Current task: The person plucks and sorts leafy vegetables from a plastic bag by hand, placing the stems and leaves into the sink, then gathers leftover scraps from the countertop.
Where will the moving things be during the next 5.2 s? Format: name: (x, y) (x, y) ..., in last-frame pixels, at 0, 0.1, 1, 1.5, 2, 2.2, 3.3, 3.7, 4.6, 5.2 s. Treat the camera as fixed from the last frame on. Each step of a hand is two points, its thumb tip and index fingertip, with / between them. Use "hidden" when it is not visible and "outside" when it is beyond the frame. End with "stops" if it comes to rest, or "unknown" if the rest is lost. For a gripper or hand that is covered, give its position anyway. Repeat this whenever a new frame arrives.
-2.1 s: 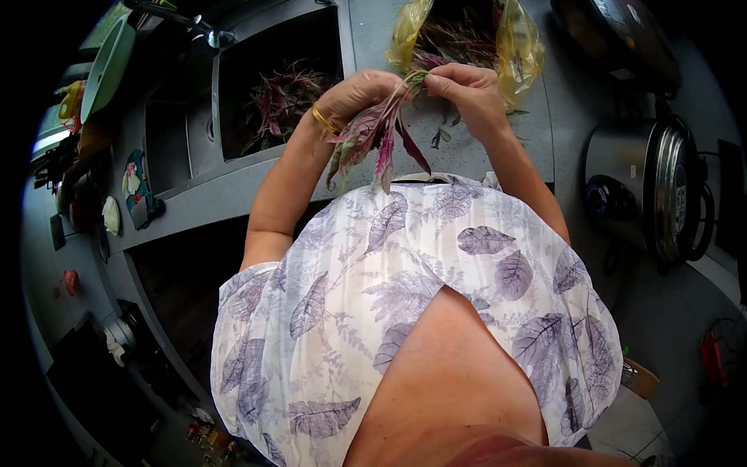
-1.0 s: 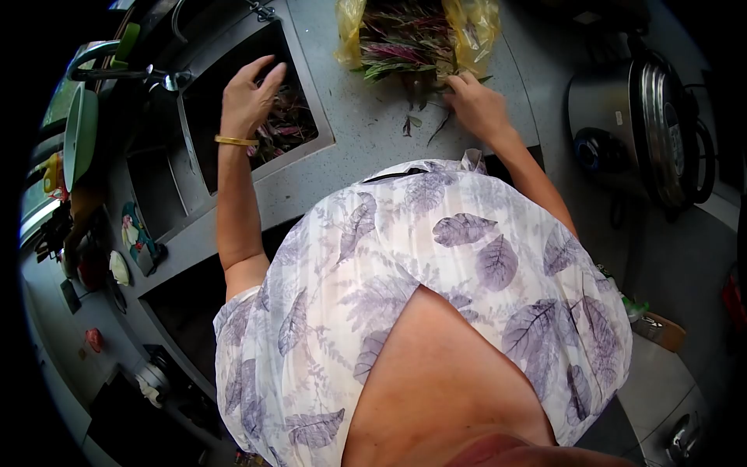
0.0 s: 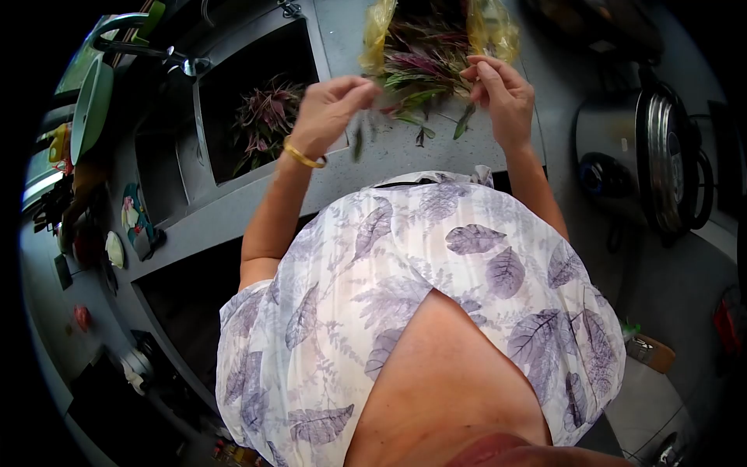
yellow plastic bag: (441, 35) (441, 35) (441, 35) (441, 35) (441, 35) (441, 35) (443, 39) (450, 39) (447, 36) (453, 44)
thin leafy sprig: (376, 114) (327, 110) hidden hidden hidden hidden hidden hidden hidden hidden
green leafy sprig: (465, 107) (466, 108) (378, 48) hidden hidden hidden hidden hidden hidden hidden
handful of green and purple sprigs: hidden hidden (418, 71) (428, 67) (439, 59) (420, 76) hidden hidden hidden hidden
purple leafy sprig: hidden hidden hidden hidden hidden hidden (423, 87) (253, 64) hidden hidden
bunch of purple leafy vegetables: (426, 41) (426, 41) (426, 41) (426, 41) (426, 41) (426, 41) (426, 41) (426, 41) (446, 56) (443, 57)
left hand: (371, 87)/(377, 92) (314, 80)/(319, 85) (367, 70)/(359, 52) (314, 82)/(317, 75) (430, 80)/(431, 76) (418, 102)/(417, 88) (440, 109)/(427, 110) (252, 83)/(259, 92) (417, 71)/(449, 24) (432, 40)/(455, 21)
right hand: (478, 67)/(467, 58) (478, 70)/(472, 62) (450, 47)/(443, 41) (453, 85)/(458, 70) (448, 98)/(448, 91) (433, 115)/(430, 108) (480, 73)/(472, 62) (507, 46)/(509, 45) (500, 77)/(501, 44) (550, 72)/(549, 40)

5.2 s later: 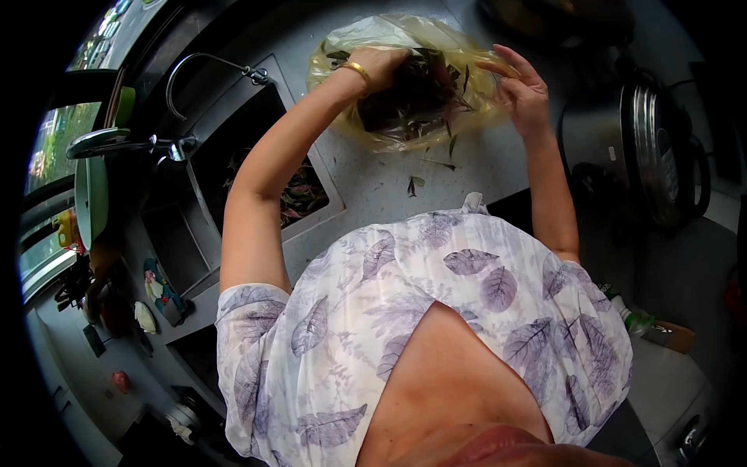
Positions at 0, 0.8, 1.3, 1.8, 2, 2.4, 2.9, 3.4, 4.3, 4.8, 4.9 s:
yellow plastic bag: (409, 82) (379, 90) (388, 58) (390, 55) (397, 42) (449, 73) stops
bunch of purple leafy vegetables: (409, 91) (407, 133) (387, 108) (391, 89) (392, 83) (408, 101) (429, 122) stops
long-leaved sprig: hidden hidden hidden (436, 34) outside outside (322, 120) (339, 163) (320, 197) hidden hidden
left hand: (393, 78)/(409, 53) (365, 151)/(376, 137) (345, 68)/(350, 49) (371, 111)/(373, 92) (370, 113)/(373, 96) (380, 124)/(374, 119) (281, 121)/(286, 106) (339, 142)/(332, 130) (319, 167)/(316, 159) (263, 150)/(253, 140) (260, 150)/(250, 143)
right hand: (505, 79)/(495, 48) (447, 110)/(446, 104) (442, 90)/(437, 84) (474, 24)/(472, 15) outside outside (366, 101)/(361, 95) (352, 124)/(352, 116) (327, 164)/(335, 163) (370, 128)/(366, 116) (444, 101)/(443, 95)

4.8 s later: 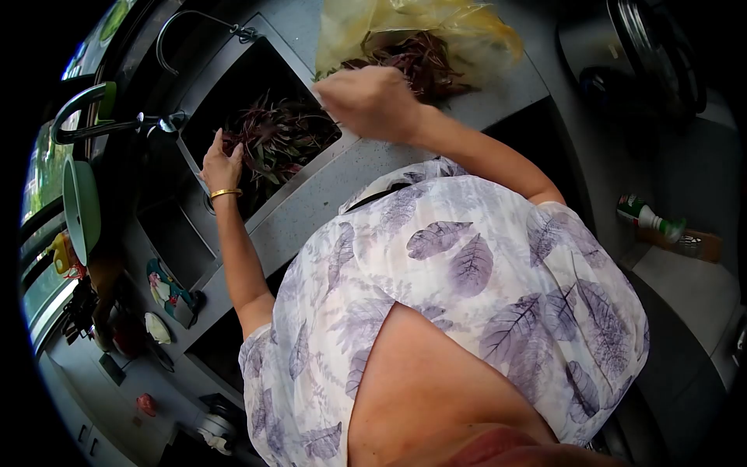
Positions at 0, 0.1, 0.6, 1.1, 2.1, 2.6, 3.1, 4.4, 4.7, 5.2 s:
dark red leafy sprig: hidden (398, 59) (444, 45) (326, 127) (253, 141) hidden hidden hidden hidden hidden
sprig with broad green leaves: hidden hidden hidden hidden hidden (426, 74) (414, 41) (293, 164) (280, 145) (276, 150)
left hand: (236, 142)/(225, 134) (233, 143)/(223, 137) (263, 96)/(260, 86) (319, 88)/(329, 88) (217, 137)/(212, 133) (276, 86)/(277, 83) (286, 81)/(291, 76) (272, 137)/(279, 136) (235, 131)/(246, 125) (258, 130)/(265, 124)
right hand: (327, 101)/(321, 90) (407, 59)/(405, 53) (487, 43)/(481, 42) (368, 63)/(362, 68) (284, 152)/(277, 133) (434, 78)/(457, 77) (450, 41)/(453, 30) (270, 102)/(273, 108) (269, 83)/(271, 88) (262, 101)/(262, 106)

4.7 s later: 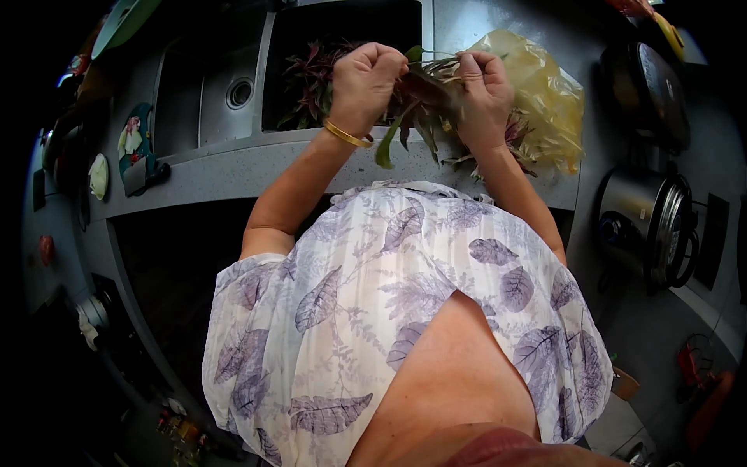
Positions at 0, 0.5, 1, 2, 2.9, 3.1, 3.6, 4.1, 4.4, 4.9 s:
yellow plastic bag: (528, 96) (528, 96) (528, 96) (531, 117) (561, 131) (561, 131) (561, 131) (475, 101) (455, 100) (506, 50)
bunch of purple leafy vegetables: (484, 138) (484, 138) (484, 138) (490, 133) (337, 48) (296, 90) stops
bunch of green leafy stems: (501, 113) (501, 113) (501, 113) (501, 113) (501, 113) (491, 123) (547, 131) (369, 33) (353, 37) (347, 75)
sprig with broad green leaves: (420, 99) (411, 99) (350, 56) hidden hidden hidden hidden hidden hidden hidden
left hand: (398, 54)/(406, 58) (418, 72)/(420, 73) (336, 26)/(338, 32) (475, 144)/(499, 133) (325, 32)/(304, 25) (370, 46)/(346, 23) (518, 117)/(550, 98) (343, 11)/(369, 10) (323, 18)/(356, 15) (341, 48)/(313, 38)
right hand: (464, 55)/(457, 57) (443, 58)/(433, 59) (405, 31)/(406, 35) (538, 127)/(537, 107) (502, 140)/(511, 126) (461, 149)/(482, 132) (508, 130)/(518, 107) (513, 128)/(554, 103) (480, 113)/(488, 92) (662, 87)/(652, 72)

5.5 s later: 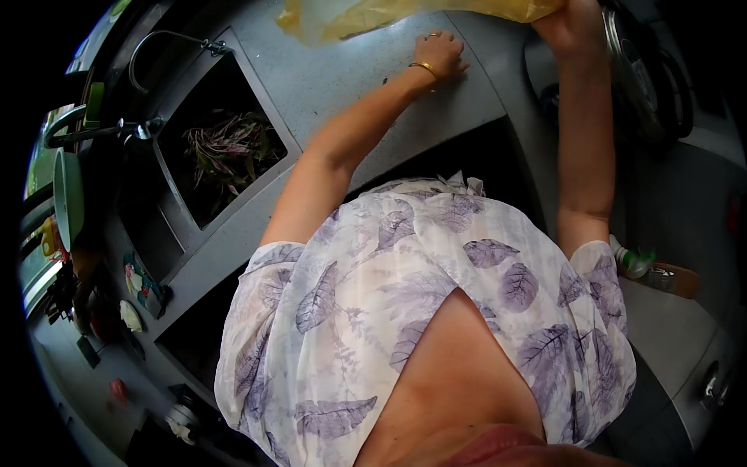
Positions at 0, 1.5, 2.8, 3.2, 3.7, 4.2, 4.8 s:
yellow plastic bag: (409, 12) (391, 27) outside outside (392, 3) (394, 3) (399, 12)
small leaf scraps: hidden (367, 119) (367, 110) (367, 110) (367, 110) (367, 110) (379, 101)
left hand: (465, 62)/(457, 48) (380, 124)/(337, 106) (361, 12)/(357, 5) outside (361, 25)/(358, 26) (376, 17)/(369, 16) (362, 80)/(363, 77)
right hand: outside (476, 34)/(481, 9) (412, 32)/(396, 15) (418, 45)/(416, 26) (427, 35)/(424, 26) (413, 31)/(404, 22) (422, 19)/(415, 1)

